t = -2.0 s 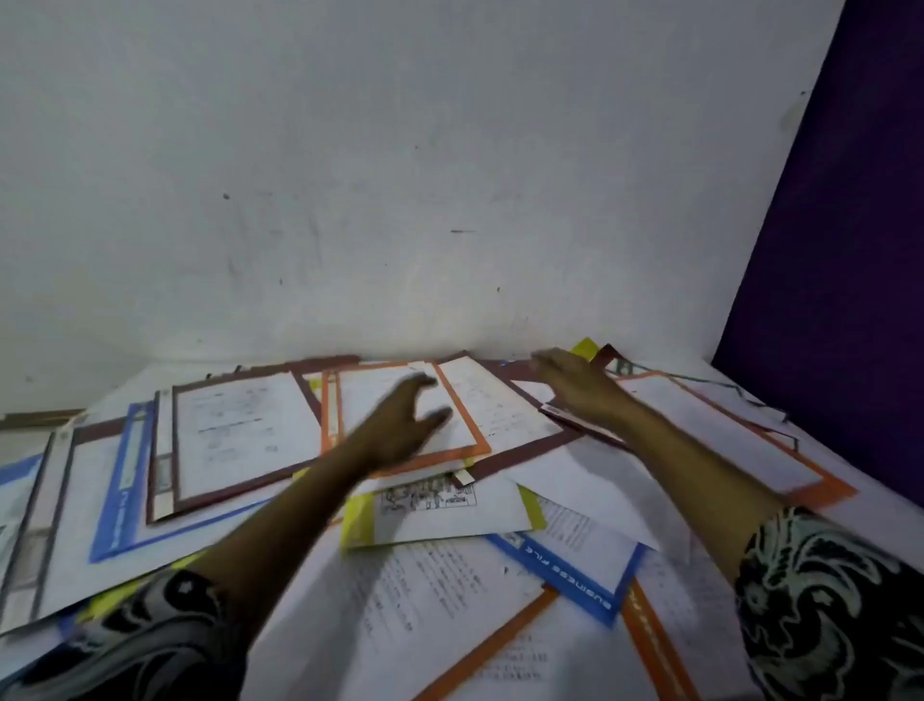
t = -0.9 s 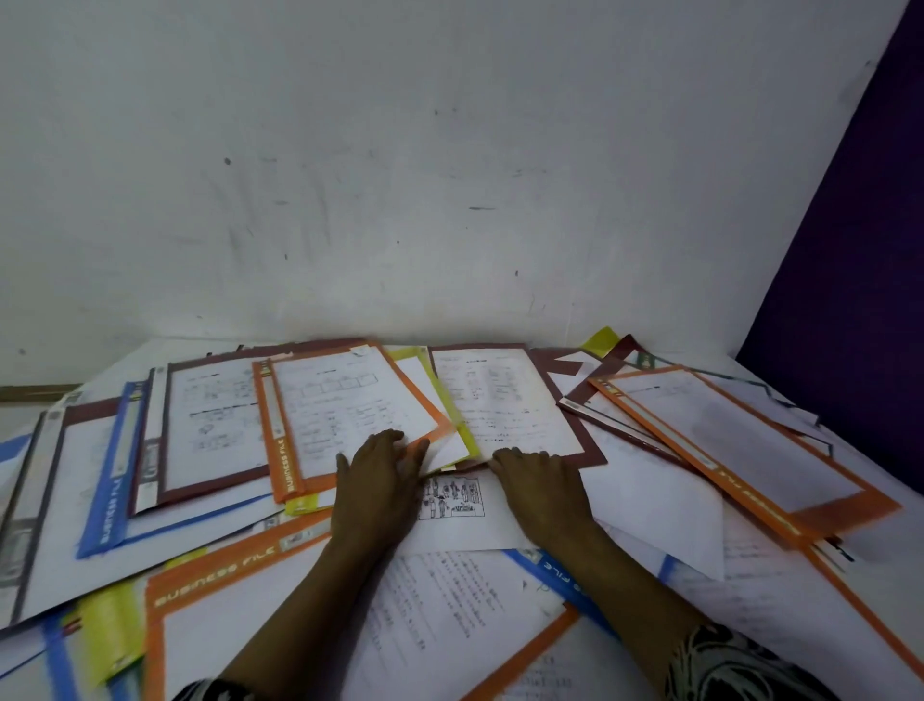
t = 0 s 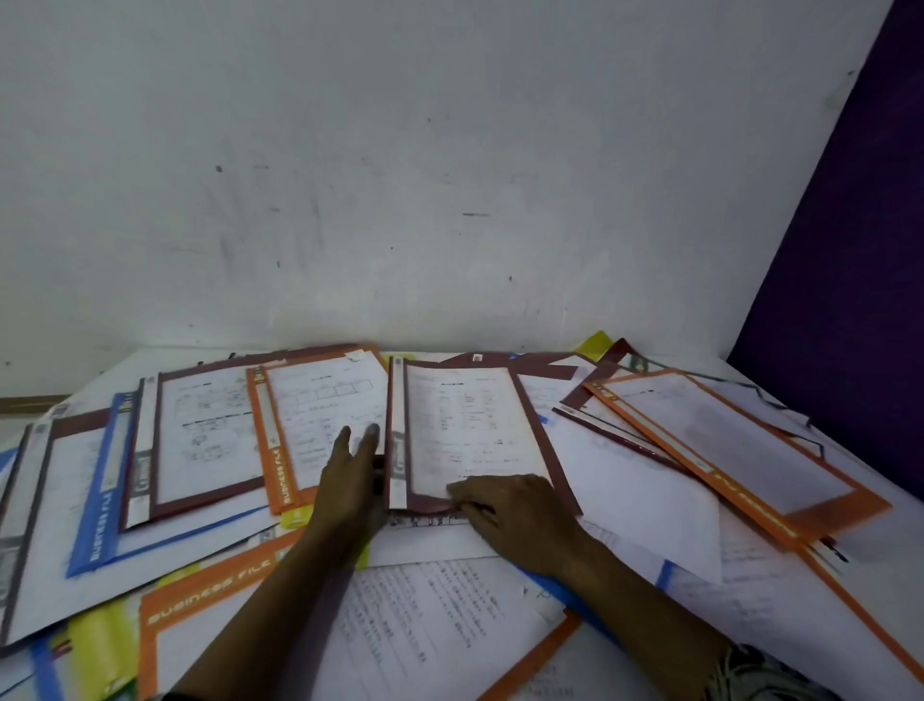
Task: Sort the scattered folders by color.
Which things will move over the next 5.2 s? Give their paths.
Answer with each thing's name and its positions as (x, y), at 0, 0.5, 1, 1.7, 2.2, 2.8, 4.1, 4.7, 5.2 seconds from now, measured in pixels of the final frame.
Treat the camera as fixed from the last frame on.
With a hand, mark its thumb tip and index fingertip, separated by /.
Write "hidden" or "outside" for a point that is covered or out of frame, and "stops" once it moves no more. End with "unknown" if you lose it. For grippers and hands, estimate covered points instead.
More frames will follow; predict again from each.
maroon folder with papers: (469, 434) (469, 451) (470, 452) (442, 472) (466, 379) (563, 169) hidden hidden hidden
maroon folder with word lists: (595, 405) (600, 411) (604, 408) (522, 489) (491, 484) (530, 361) (270, 486) (274, 511) (274, 511)
maroon folder with worksheet: (206, 437) (206, 437) (206, 437) (206, 437) (206, 437) (206, 437) (206, 437) (184, 420) (166, 399)
orange folder with faint page: (729, 451) (729, 451) (735, 448) (577, 451) stops
left hand: (384, 420)/(375, 427) (391, 452)/(398, 447) (399, 445)/(396, 443) (392, 450)/(396, 456) (421, 451)/(404, 453) (430, 366)/(438, 357) (127, 528)/(136, 532) (179, 491)/(115, 479) (136, 471)/(120, 465)
right hand: (459, 506)/(449, 493) (628, 458)/(647, 432) (635, 432)/(630, 410) (456, 386)/(459, 381) (538, 470)/(535, 444) (573, 392)/(558, 376) (365, 487)/(370, 470) (313, 481)/(312, 453) (223, 484)/(238, 462)

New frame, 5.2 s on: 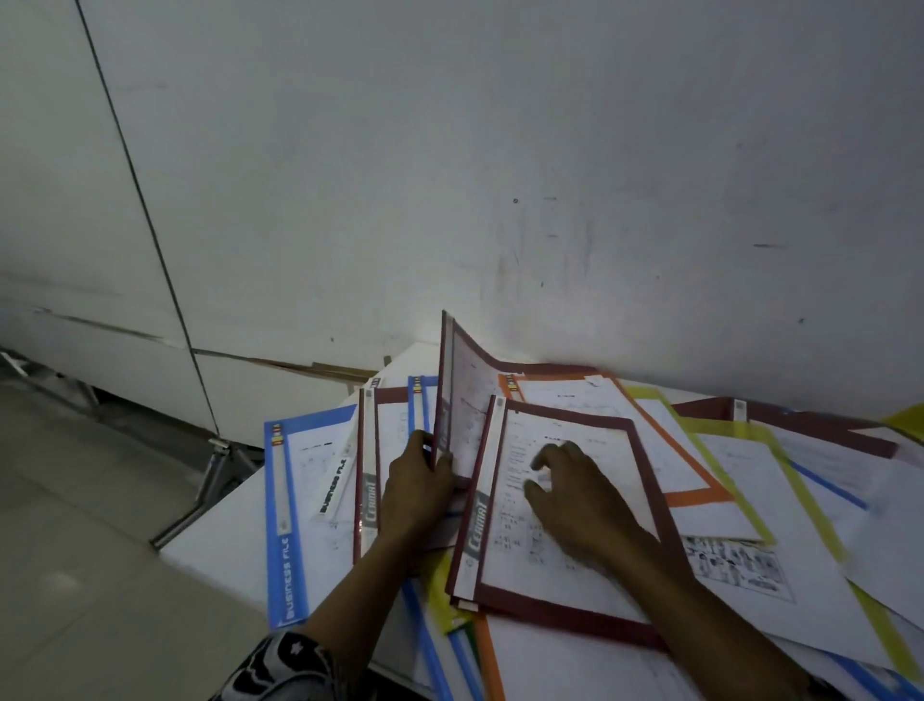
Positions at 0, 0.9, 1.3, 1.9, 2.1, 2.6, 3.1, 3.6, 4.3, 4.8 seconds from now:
maroon folder with worksheet: (465, 390) (485, 397) (497, 393) (482, 263) hidden hidden hidden hidden hidden hidden
maroon folder with table worksheet: (387, 448) (394, 438) (389, 382) (467, 250) (517, 259) (638, 396) (595, 479) (589, 512) (682, 401) (489, 500)
left hand: (457, 446)/(444, 437) (392, 445)/(391, 443) (348, 378)/(359, 349) (477, 330)/(464, 300) (488, 335)/(489, 319) (566, 465)/(557, 440) (532, 495)/(504, 463) (530, 500)/(501, 464) (611, 464)/(582, 421) (437, 503)/(410, 467)
right hand: (521, 476)/(528, 459) (471, 438)/(470, 435) (488, 433)/(484, 419) (454, 395)/(457, 343) (578, 367)/(608, 324) (704, 482)/(693, 461) (672, 554)/(662, 496) (654, 568)/(670, 520) (779, 500)/(774, 467) (561, 532)/(550, 505)

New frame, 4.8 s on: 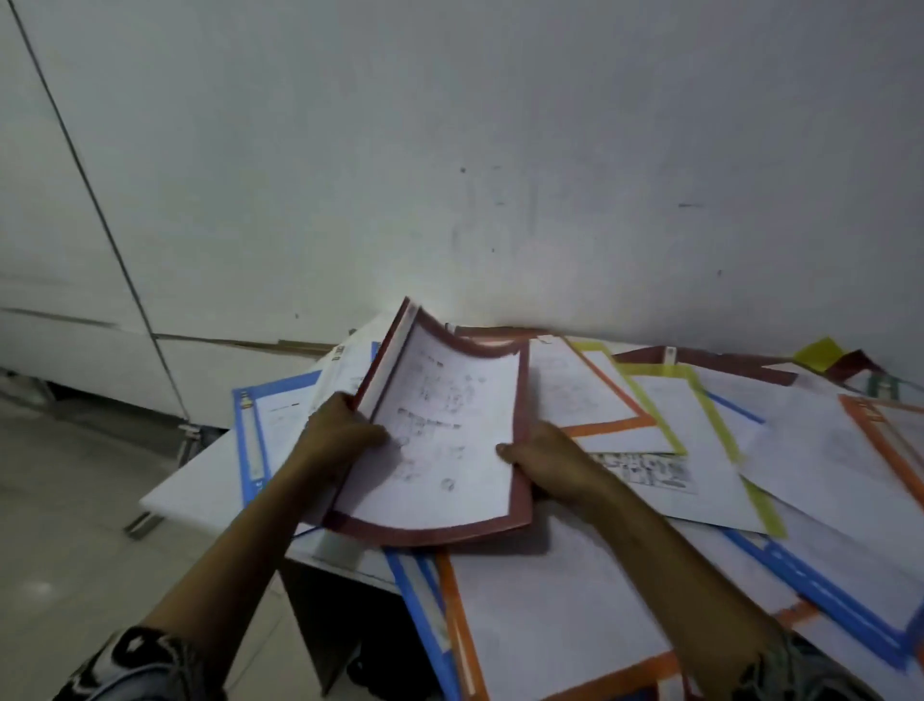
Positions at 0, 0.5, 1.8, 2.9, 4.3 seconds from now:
maroon folder with table worksheet: (437, 431) (360, 455) (346, 447) stops
yellow folder with table worksheet: (628, 405) (628, 405) (628, 405) (668, 394) (545, 367)
yellow folder with cartoon worksheet: (686, 448) (686, 448) (686, 448) (686, 448) (637, 457)
left hand: (391, 436)/(368, 410) (314, 459)/(289, 438) (666, 453)/(629, 426) (643, 435)/(619, 408) (513, 402)/(500, 381)
right hand: (499, 451)/(491, 433) (418, 468)/(429, 450) (692, 457)/(726, 430) (713, 426)/(695, 411) (656, 437)/(695, 431)

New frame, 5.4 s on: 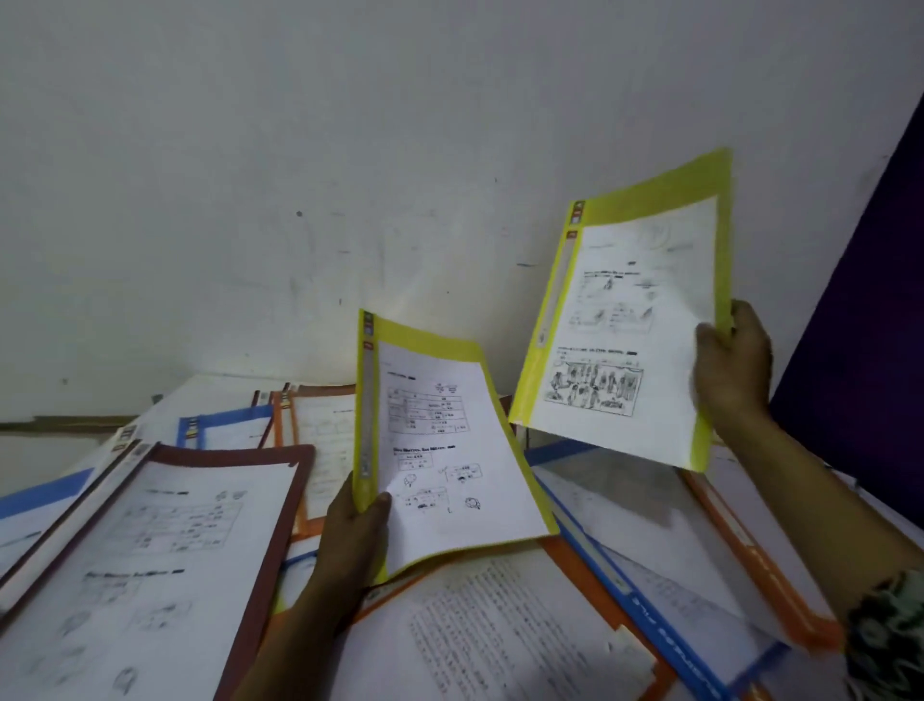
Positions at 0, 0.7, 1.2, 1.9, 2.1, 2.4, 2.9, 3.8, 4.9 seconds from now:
yellow folder with table worksheet: (440, 448) (406, 459) (436, 506) (476, 571) hidden hidden hidden hidden hidden
yellow folder with cartoon worksheet: (628, 318) (538, 509) (673, 597) (659, 649) (679, 660) (689, 691) outside stops
orange folder with text page: (476, 629) (476, 629) (476, 629) (391, 689) (387, 643) (385, 577) (357, 537) (566, 472) (422, 420)
orange folder with cartoon page: hidden hidden hidden hidden hidden outside outside (387, 623) (427, 270)
left hand: (383, 493)/(373, 467) (433, 500)/(430, 485) (442, 491)/(437, 476) (400, 590)/(369, 559) (393, 530)/(364, 519) (368, 484)/(354, 480) (272, 483)/(285, 459) (334, 532)/(333, 513) (314, 547)/(310, 522)
right hand: (705, 328)/(701, 314) (552, 450)/(549, 442) (585, 492)/(579, 475) (642, 571)/(643, 540) (661, 599)/(678, 560) (659, 597)/(680, 525) (533, 560)/(540, 515) (634, 543)/(624, 512) (493, 538)/(497, 524)

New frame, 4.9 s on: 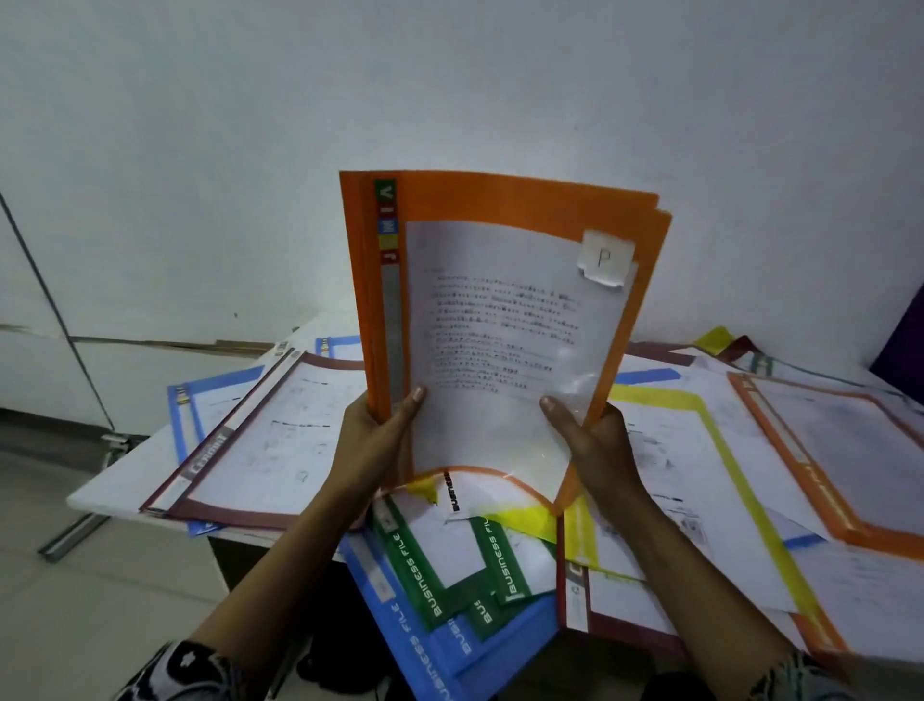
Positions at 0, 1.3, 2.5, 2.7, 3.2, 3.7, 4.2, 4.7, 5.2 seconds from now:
orange folder with text page: (498, 340) (457, 512) (465, 523) (465, 523) (465, 523) (465, 523) hidden hidden hidden
orange folder with grid worksheet: (514, 338) (514, 338) (465, 288) (519, 240) (509, 306) (470, 478) (471, 489) (479, 445) (479, 445)
left hand: (418, 388)/(414, 381) (454, 406)/(433, 370) (446, 296)/(443, 290) (460, 259)/(465, 247) (433, 301)/(431, 299) (423, 452)/(396, 438) (445, 406)/(428, 384) (587, 364)/(581, 354) (602, 358)/(593, 354)
right hand: (545, 401)/(549, 393) (545, 409)/(549, 413) (485, 386)/(526, 365) (513, 327)/(544, 332) (559, 348)/(558, 336) (526, 500)/(521, 443) (589, 415)/(601, 415) (687, 401)/(669, 391) (674, 409)/(662, 399)

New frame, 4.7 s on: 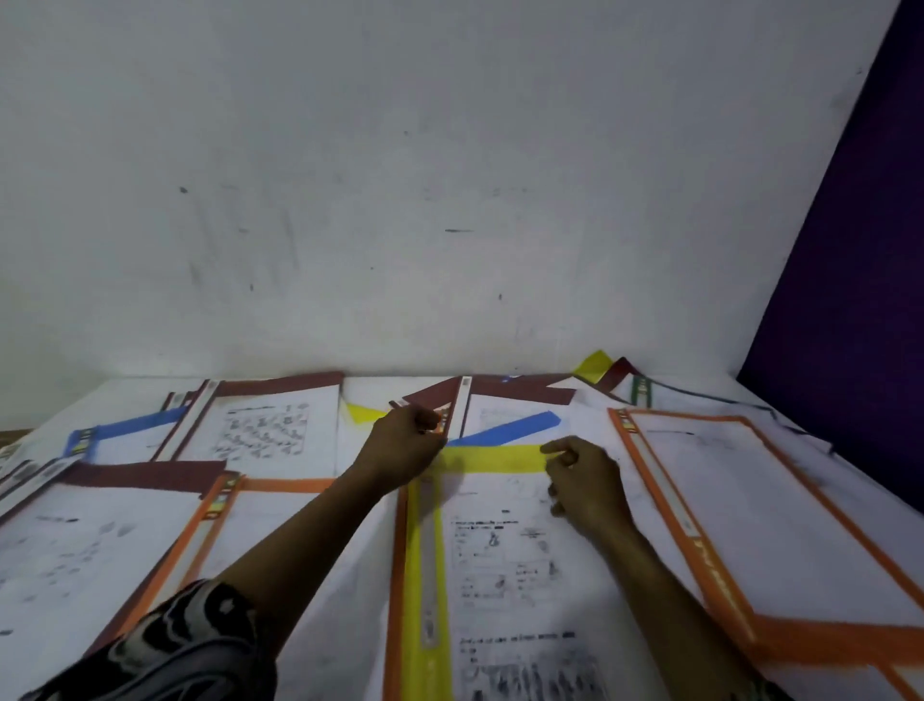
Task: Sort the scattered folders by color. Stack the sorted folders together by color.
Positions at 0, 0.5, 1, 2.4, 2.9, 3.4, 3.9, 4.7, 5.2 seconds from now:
maroon folder with text page: (505, 409) (510, 398) (473, 303) (428, 393) (429, 377) (404, 370) (382, 368) (81, 458) outside
maroon folder with picture page: (260, 429) (260, 429) (260, 429) (271, 431) (312, 276) (335, 254) (242, 314) hidden hidden
left hand: (441, 437)/(436, 420) (471, 412)/(462, 405) (442, 281)/(436, 273) (206, 444)/(181, 442) (258, 287)/(258, 276) (308, 308)/(324, 324) (286, 391)/(268, 355) outside outside
right hand: (563, 470)/(541, 459) (552, 476)/(536, 468) (548, 477)/(534, 471) (427, 439)/(428, 431) (447, 429)/(448, 411) (446, 423)/(461, 400) (427, 424)/(456, 384) (202, 496)/(196, 497) (38, 685)/(192, 561)

